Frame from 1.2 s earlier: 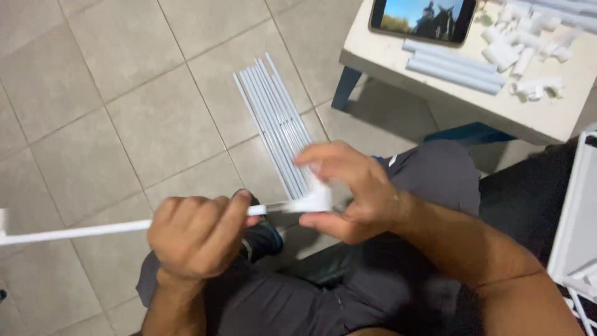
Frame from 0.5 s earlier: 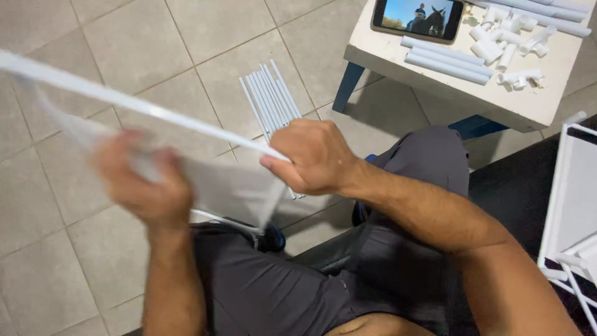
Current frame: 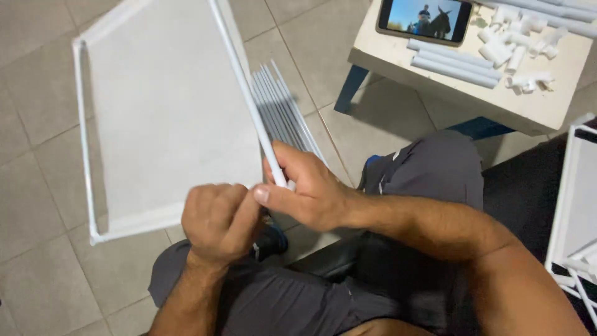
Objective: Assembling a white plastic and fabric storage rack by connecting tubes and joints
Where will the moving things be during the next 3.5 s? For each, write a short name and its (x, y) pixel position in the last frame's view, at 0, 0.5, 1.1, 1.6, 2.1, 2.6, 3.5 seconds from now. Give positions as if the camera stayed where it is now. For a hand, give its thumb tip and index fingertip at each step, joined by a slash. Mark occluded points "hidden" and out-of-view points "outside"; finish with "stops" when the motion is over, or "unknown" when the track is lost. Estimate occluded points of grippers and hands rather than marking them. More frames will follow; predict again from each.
white fabric shelf panel with tube frame: (168, 121) (218, 182) (262, 204) (288, 196) (300, 190) (300, 185) (334, 94)
white tube with end connectors: (244, 89) (204, 82) (451, 16) (565, 31) (539, 26) (516, 21) (516, 21)
left hand: (265, 199)/(262, 196) (278, 194)/(276, 192) (222, 208)/(224, 205) (218, 206)/(223, 200) (232, 199)/(233, 192) (279, 196)/(276, 186) (331, 112)/(327, 106)
right hand: (254, 194)/(271, 186) (278, 195)/(299, 179) (439, 32)/(437, 39) (592, 60)/(588, 53) unknown

